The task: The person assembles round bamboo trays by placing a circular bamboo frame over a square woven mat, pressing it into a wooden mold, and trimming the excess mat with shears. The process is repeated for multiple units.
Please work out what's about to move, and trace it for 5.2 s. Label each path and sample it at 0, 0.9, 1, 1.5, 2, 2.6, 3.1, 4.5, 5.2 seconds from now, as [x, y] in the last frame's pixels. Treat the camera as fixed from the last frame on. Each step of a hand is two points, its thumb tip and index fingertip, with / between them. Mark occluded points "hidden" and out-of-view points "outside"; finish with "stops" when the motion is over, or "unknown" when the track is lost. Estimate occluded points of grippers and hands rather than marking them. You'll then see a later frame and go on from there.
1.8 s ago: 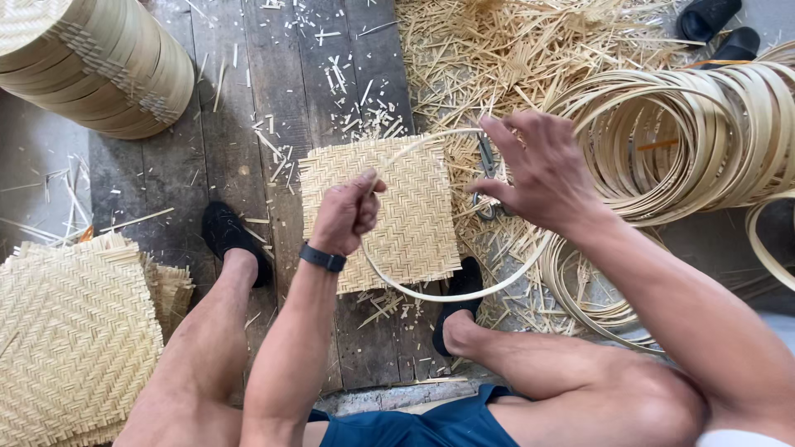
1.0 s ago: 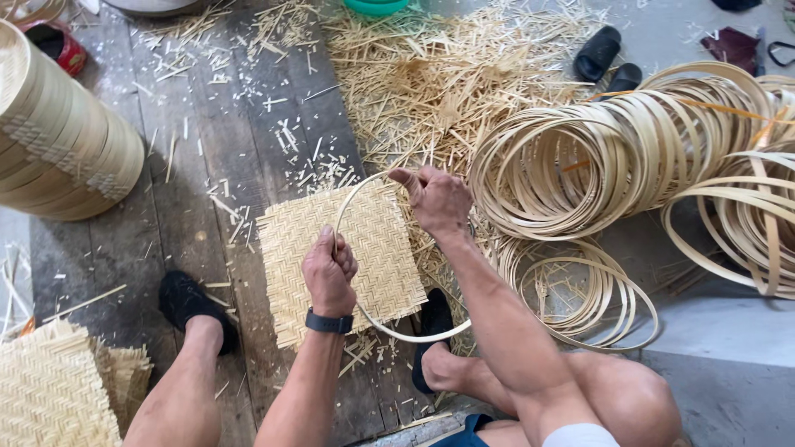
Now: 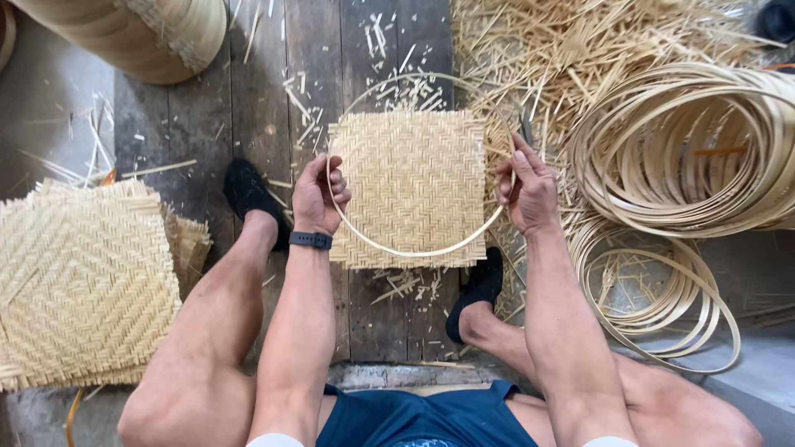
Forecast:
thin bamboo hoop: [421, 165] [401, 171] [402, 178] [406, 180] [405, 178] [402, 180] [406, 184] [405, 194] [410, 182]
left hand: [320, 155]/[334, 164] [321, 170]/[318, 165] [330, 183]/[323, 171] [337, 191]/[327, 183] [338, 193]/[330, 185] [336, 194]/[330, 185] [400, 121]/[398, 109] [402, 115]/[395, 127] [372, 98]/[367, 86]
right hand: [518, 153]/[516, 130] [475, 178]/[478, 164] [472, 183]/[474, 172] [474, 182]/[476, 176] [473, 175]/[478, 172] [468, 181]/[472, 179] [373, 253]/[379, 204] [449, 134]/[455, 144] [380, 94]/[394, 114]

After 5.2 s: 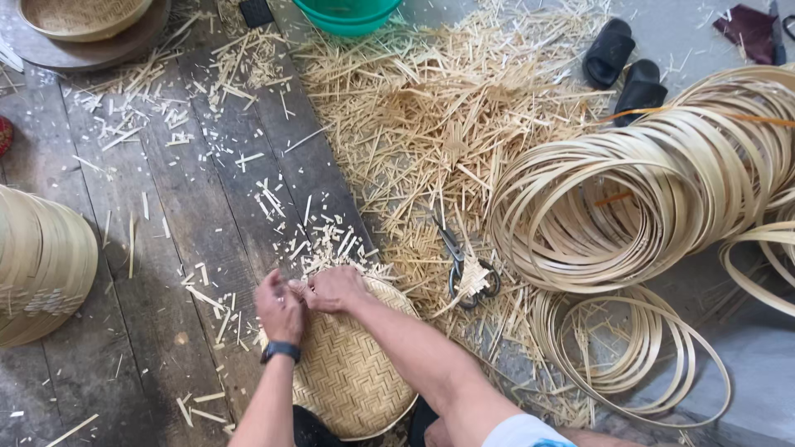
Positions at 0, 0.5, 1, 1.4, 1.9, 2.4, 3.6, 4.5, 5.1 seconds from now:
thin bamboo hoop: [352, 358] [354, 355] [356, 347] [351, 357] [338, 358] [343, 356] [359, 380] [350, 393] [346, 391]
woven bamboo mat: [352, 358] [352, 355] [356, 344] [351, 353] [338, 355] [343, 354] [359, 383] [351, 396] [346, 391]
round wooden mold: hidden hidden hidden hidden hidden [343, 359] [360, 378] [350, 392] [346, 391]
metal shears: [460, 261] [460, 261] [460, 261] [460, 261] [460, 261] [460, 261] [460, 261] [460, 261] [452, 302]
left hand: [285, 287]/[277, 275] [275, 324]/[283, 344] [279, 321]/[286, 345] [282, 337]/[264, 349] [254, 376]/[240, 379] [252, 364]/[270, 355] [335, 387]/[306, 361] [384, 358]/[317, 359] [392, 388]/[347, 347]
right hand: [290, 288]/[313, 294] [288, 306]/[332, 300] [341, 443]/[326, 398] outside/[325, 415] [403, 323]/[398, 297] [412, 289]/[398, 310] [369, 354]/[347, 325] [452, 307]/[458, 295] [461, 339]/[469, 324]

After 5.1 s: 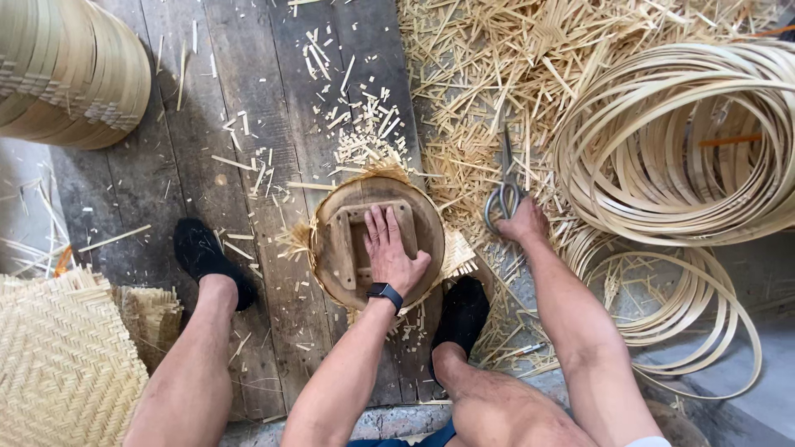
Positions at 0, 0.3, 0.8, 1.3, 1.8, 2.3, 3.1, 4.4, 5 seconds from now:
metal shears: [507, 186] [495, 233] [465, 219] [464, 215] [452, 211] [451, 202] [458, 207] [440, 201] [422, 198]
left hand: [422, 252]/[385, 205] [426, 251]/[386, 206] [421, 266]/[398, 210] [410, 277]/[408, 219] [392, 287]/[413, 237] [428, 249]/[380, 220] [422, 275]/[392, 228] [413, 239]/[350, 228] [417, 262]/[370, 217]
right hand: [503, 225]/[517, 213] [490, 247]/[507, 247] [491, 226]/[499, 228] [476, 218]/[493, 215] [467, 213]/[485, 205] [472, 217]/[487, 197] [477, 214]/[489, 209] [465, 217]/[473, 198] [456, 208]/[459, 195]

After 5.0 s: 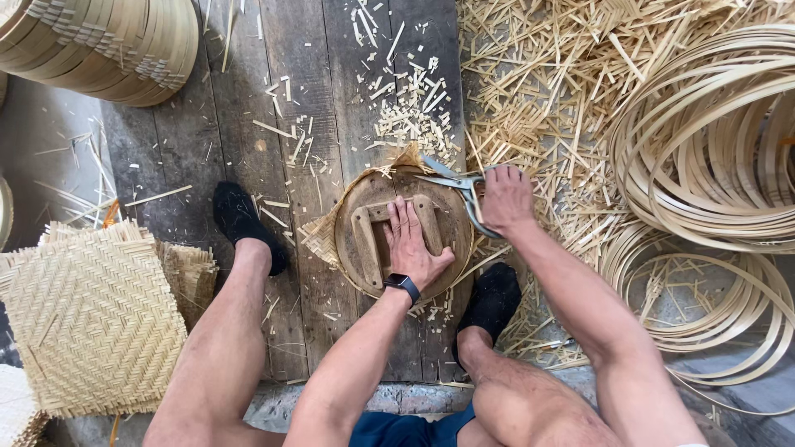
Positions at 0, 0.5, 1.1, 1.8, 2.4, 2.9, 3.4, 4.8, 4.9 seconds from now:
metal shears: [463, 186] [462, 181] [490, 196] [472, 187] [476, 190] [477, 194] [471, 189] [566, 164] [566, 164]
left hand: [448, 250]/[406, 199] [441, 269]/[420, 206] [423, 275]/[423, 215] [454, 252]/[414, 206] [441, 273]/[424, 216] [424, 287]/[428, 229] [403, 292]/[429, 241] [381, 162]/[373, 173] [359, 188]/[355, 191]
right hand: [495, 197]/[500, 184] [484, 186]/[499, 181] [503, 197]/[525, 200] [486, 182]/[503, 184] [488, 194]/[511, 192] [493, 192]/[511, 189] [501, 185]/[507, 181] [462, 240]/[468, 243] [464, 244]/[469, 245]

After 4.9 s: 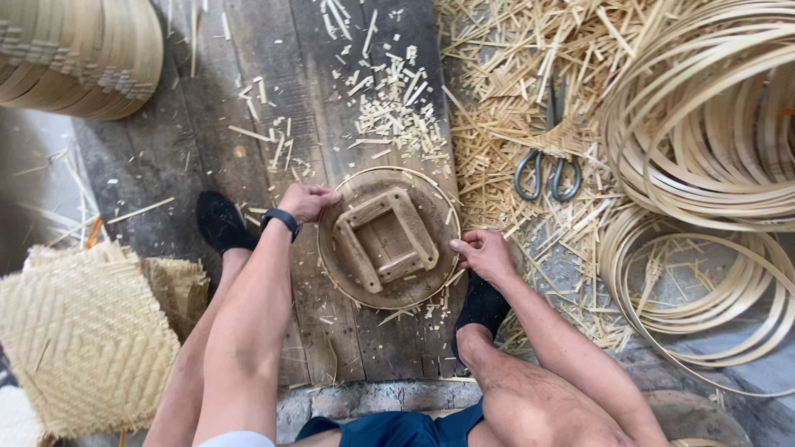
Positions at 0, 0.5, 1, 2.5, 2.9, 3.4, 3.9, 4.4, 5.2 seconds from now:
thin bamboo hoop: [389, 238] [392, 246] [397, 213] [351, 186] [342, 163] outside outside outside hidden
woven bamboo mat: hidden hidden hidden [353, 185] [343, 163] outside outside outside hidden
round wooden mold: [389, 238] [390, 247] [394, 216] [444, 264] [455, 277] [404, 236] [351, 246] [331, 235] [331, 235]
woven bamboo mat: [82, 345] [82, 345] [82, 345] [82, 345] [82, 345] [82, 345] [67, 361] outside [379, 215]
left hand: [343, 192]/[339, 195] [332, 242]/[323, 246] [362, 259]/[354, 265] [296, 228]/[323, 218] [329, 223]/[335, 216] [215, 246]/[165, 217] [179, 324]/[127, 330] outside [318, 229]/[274, 227]
right hand: [453, 243]/[459, 243] [455, 252]/[461, 252] [464, 236]/[469, 228] [516, 230]/[485, 203] [520, 243]/[497, 227] [481, 212]/[456, 195] [432, 260]/[420, 253] [452, 257]/[443, 262] [446, 220]/[452, 217]

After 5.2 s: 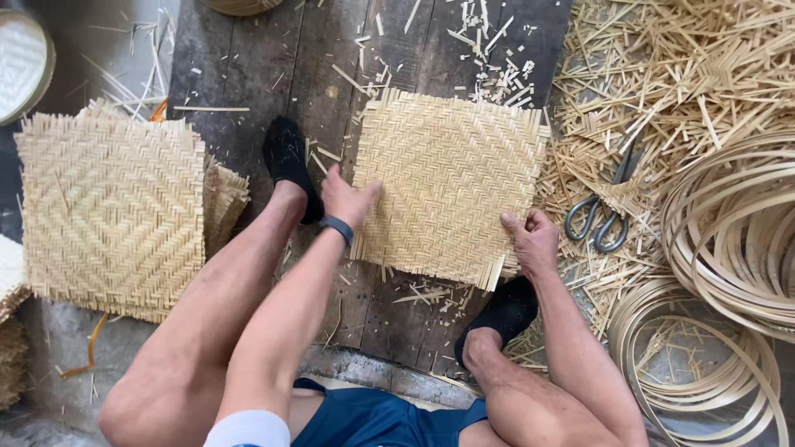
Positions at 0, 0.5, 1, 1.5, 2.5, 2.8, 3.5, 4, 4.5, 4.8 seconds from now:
woven bamboo mat: [447, 189] [441, 189] [478, 185] [439, 181] stops
thin bamboo hoop: hidden hidden hidden hidden [563, 243] [508, 217] [504, 232] [478, 219] [457, 187] [444, 176]
left hand: [375, 183]/[332, 166] [376, 194]/[361, 194] [422, 227]/[416, 231] [371, 192]/[364, 183] [447, 117]/[474, 147] [385, 139]/[402, 164] [412, 162]/[406, 191] [369, 137]/[363, 166] [344, 133]/[350, 157] [358, 159]/[356, 152]
right hand: [503, 217]/[507, 216] [434, 237]/[444, 200] [435, 242]/[444, 206] [566, 232]/[584, 219] [607, 392]/[591, 365] [667, 193]/[695, 124] [587, 149]/[609, 196] [628, 181]/[627, 229] [597, 180]/[574, 213] [523, 197]/[534, 174]

